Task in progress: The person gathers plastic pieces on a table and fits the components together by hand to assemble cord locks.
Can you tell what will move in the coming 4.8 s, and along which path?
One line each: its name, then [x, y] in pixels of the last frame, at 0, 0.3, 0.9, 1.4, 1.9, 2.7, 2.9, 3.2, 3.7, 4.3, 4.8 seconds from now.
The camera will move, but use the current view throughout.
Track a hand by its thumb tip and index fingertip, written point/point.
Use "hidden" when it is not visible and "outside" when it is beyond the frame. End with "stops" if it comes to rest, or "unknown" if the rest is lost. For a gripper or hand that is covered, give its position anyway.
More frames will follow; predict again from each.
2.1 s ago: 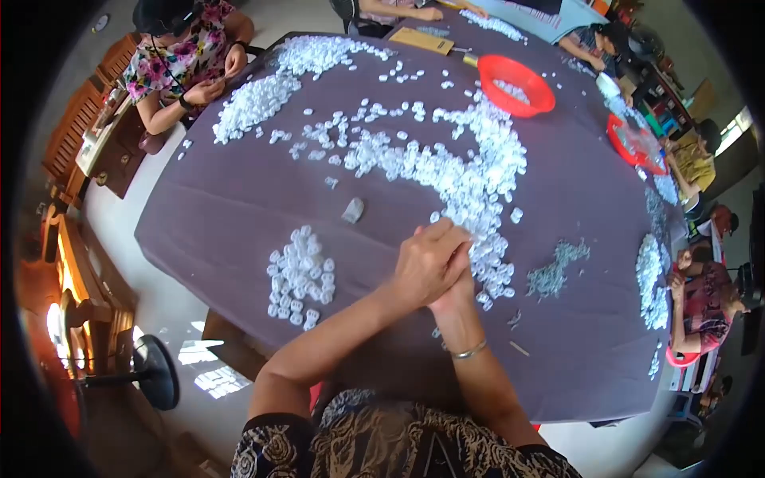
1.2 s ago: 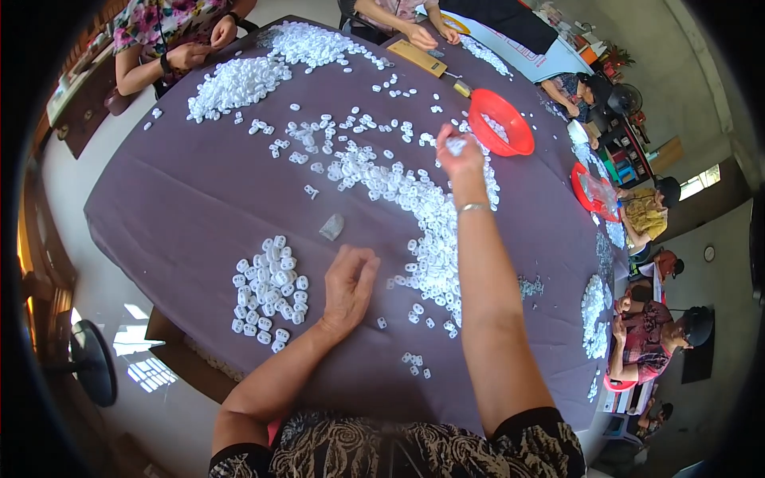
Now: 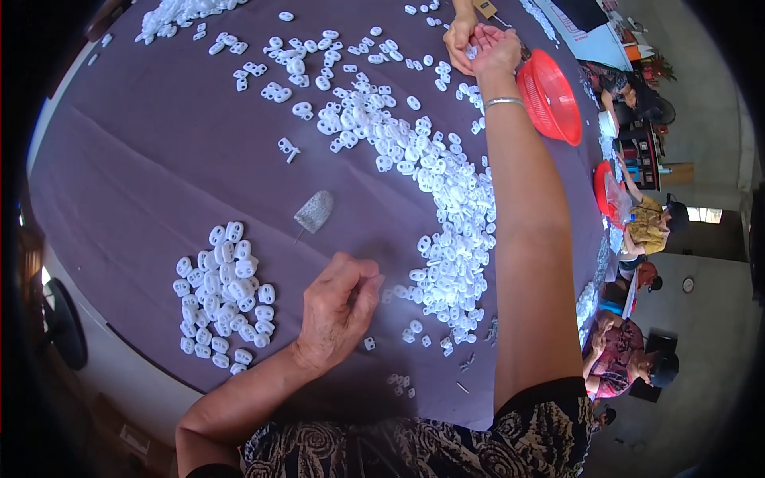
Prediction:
heap of white cord lock shells: [442, 179] [442, 179] [442, 179] [423, 163] [474, 170] [459, 213] [451, 230] [438, 242] [439, 277] [452, 286] [452, 286]
left hand: [376, 279]/[375, 274] [380, 276]/[378, 272] [385, 277]/[383, 272] [385, 275]/[383, 270] [386, 273]/[384, 268] [382, 270]/[380, 263] [381, 269]/[377, 265] [379, 265]/[375, 260] [388, 276]/[390, 263] [369, 311]/[388, 296] [374, 357]/[386, 348]
right hand: [518, 31]/[492, 29] outside [321, 61]/[341, 54] [373, 88]/[386, 77] [374, 109]/[383, 103] [486, 185]/[492, 167] [441, 204]/[447, 176] [434, 245]/[440, 217] [471, 309]/[467, 294] [459, 329]/[456, 320] [412, 369]/[417, 364]

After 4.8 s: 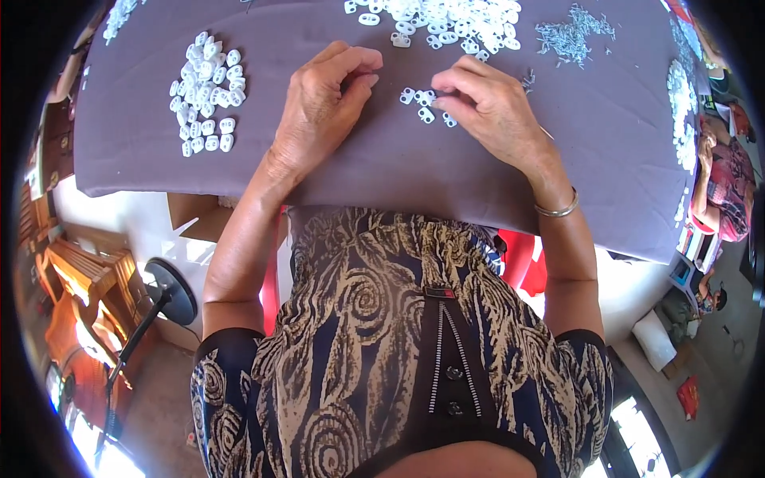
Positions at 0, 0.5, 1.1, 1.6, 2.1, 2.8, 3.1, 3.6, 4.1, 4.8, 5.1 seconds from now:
small white cord lock plunger: [432, 97] [453, 44] [476, 52] [474, 52] [481, 54] [463, 46] [451, 37] [449, 29] [451, 28] [455, 35] [454, 36]
tiny metal spring: hidden hidden hidden hidden hidden hidden hidden [550, 63] [490, 8] [453, 26] [451, 27]
left hand: [370, 76]/[378, 60] [442, 48]/[450, 33] [463, 49]/[472, 16] [462, 42]/[463, 19] [470, 50]/[477, 31] [451, 53]/[461, 26] [443, 43]/[454, 19] [442, 36]/[456, 10] [448, 35]/[452, 9] [447, 40]/[452, 10] [445, 41]/[450, 12]
right hand: [444, 97]/[446, 87] [457, 57]/[456, 48] [478, 61]/[477, 17] [474, 64]/[470, 41] [475, 62]/[483, 56] [465, 56]/[469, 50] [522, 46]/[525, 44] [555, 64]/[561, 66] [496, 15]/[493, 8] [463, 24]/[455, 22] [460, 29]/[456, 24]

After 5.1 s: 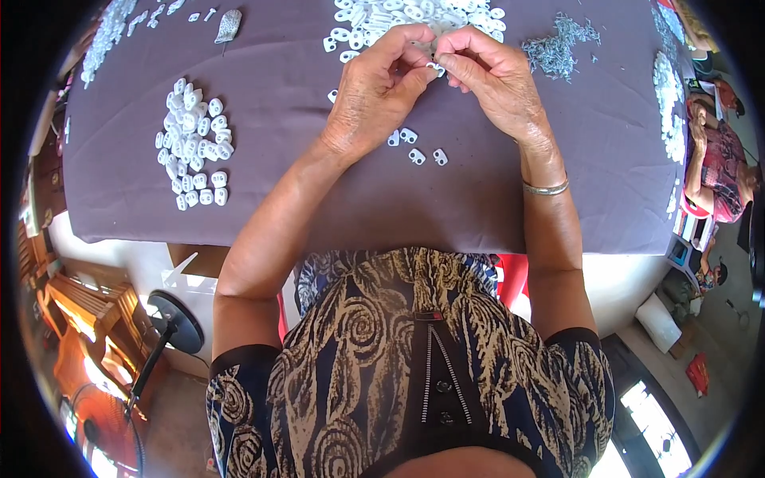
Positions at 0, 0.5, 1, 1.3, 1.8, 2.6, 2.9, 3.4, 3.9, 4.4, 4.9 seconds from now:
small white cord lock plunger: [436, 68] [431, 69] [417, 53] [365, 21] [398, 37] [433, 71] [436, 74] [435, 74] [429, 73] [432, 77] [431, 80]
white oval cord lock shell: hidden hidden hidden [451, 75] [432, 73] [442, 53] [442, 56] [437, 63] [432, 61] [435, 69] [435, 72]
left hand: [427, 72]/[430, 40] [431, 72]/[433, 31] [409, 58]/[413, 22] [358, 24]/outside [386, 45]/[384, 14] [425, 74]/[430, 26] [430, 78]/[435, 31] [430, 78]/[435, 30] [426, 72]/[424, 29] [427, 64]/[427, 36] [428, 69]/[430, 37]
right hand: [442, 59]/[437, 53] [443, 61]/[441, 61] [444, 49]/[440, 42] [448, 56]/[446, 50] [432, 77]/[433, 62] [450, 50]/[445, 44] [451, 57]/[447, 53] [451, 64]/[447, 57] [431, 75]/[427, 52] [430, 80]/[429, 53] [420, 85]/[427, 52]

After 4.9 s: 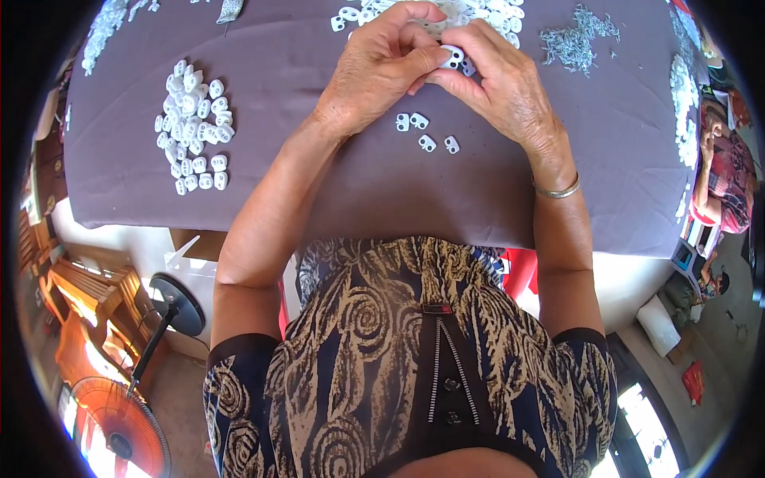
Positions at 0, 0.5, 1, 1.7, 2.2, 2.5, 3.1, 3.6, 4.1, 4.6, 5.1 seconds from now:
small white cord lock plunger: [418, 121] [418, 121] [418, 121] [424, 108] [461, 38] [457, 38] [449, 28] [444, 23] [449, 27] stops
tiny metal spring: hidden hidden hidden hidden hidden hidden hidden [546, 63] [541, 50] [535, 31] [527, 33]
left hand: [445, 52]/[448, 20] [440, 54]/[457, 36] [383, 19]/[394, 12] [327, 66]/[324, 36] [453, 48]/[454, 13] [448, 39]/[452, 4] [431, 29]/outside [427, 23]/outside [435, 29]/[436, 2] [437, 27]/[437, 2] [440, 31]/[441, 6]
right hand: [435, 69]/[444, 35] [429, 75]/[453, 68] [452, 41]/[461, 37] [427, 105]/[435, 97] [464, 34]/[459, 34] [465, 38]/[457, 36] [458, 39]/[452, 35] [557, 66]/[558, 61] [545, 51]/[549, 49] [542, 29]/[544, 26] [535, 30]/[528, 21]

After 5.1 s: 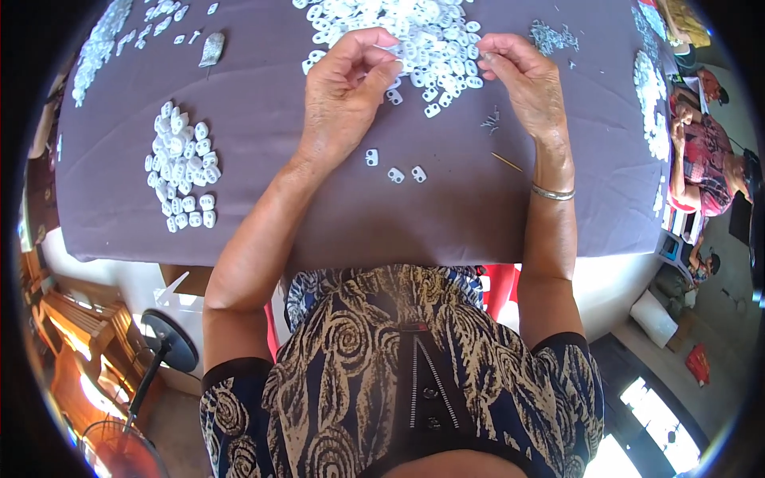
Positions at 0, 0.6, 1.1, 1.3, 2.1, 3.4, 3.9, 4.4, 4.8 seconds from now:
tiny metal spring: [480, 56] [404, 53] [404, 55] [404, 57] [395, 52] hidden hidden hidden hidden
left hand: [397, 66]/[396, 43] [400, 67]/[393, 44] [407, 66]/[396, 36] [400, 69]/[391, 41] [392, 63]/[372, 37] [340, 29]/[342, 40] [312, 15]/[307, 13] [324, 37]/[314, 10] [336, 41]/[328, 17]
right hand: [487, 53]/[480, 44] [416, 46]/[411, 41] [413, 49]/[410, 44] [413, 51]/[408, 46] [403, 50]/[401, 44] [421, 42]/[420, 45] [399, 78]/[397, 73] [377, 91]/[377, 83] [373, 93]/[376, 84]

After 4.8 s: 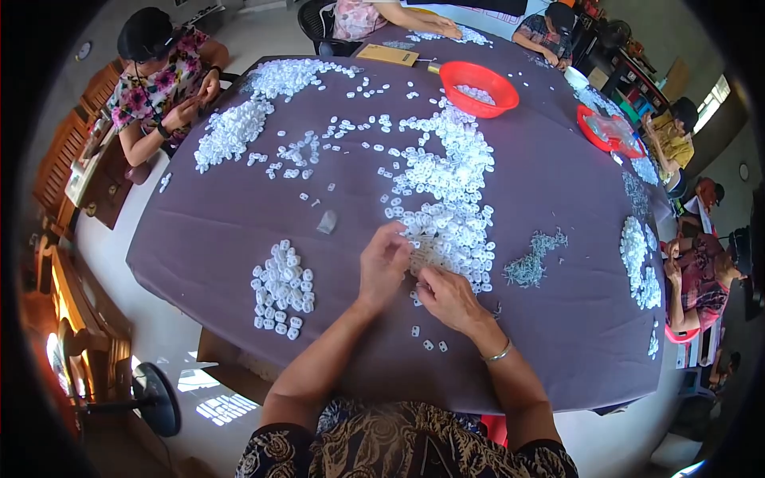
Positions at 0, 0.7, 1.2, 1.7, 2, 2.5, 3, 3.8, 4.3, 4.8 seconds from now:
left hand: [407, 247]/[405, 229] [409, 247]/[407, 230] [416, 252]/[415, 234] [438, 272]/[437, 251] [437, 275]/[439, 250] [439, 276]/[440, 251] [440, 276]/[441, 252] [439, 272]/[437, 252] [440, 269]/[441, 263] [441, 269]/[443, 268]
right hand: [423, 287]/[425, 282] [424, 301]/[419, 300] [428, 290]/[427, 285] [454, 257]/[451, 252] [455, 259]/[450, 255] [451, 262]/[447, 257] [452, 262]/[448, 258] [444, 277]/[442, 262] [440, 280]/[442, 265] [439, 282]/[444, 262]

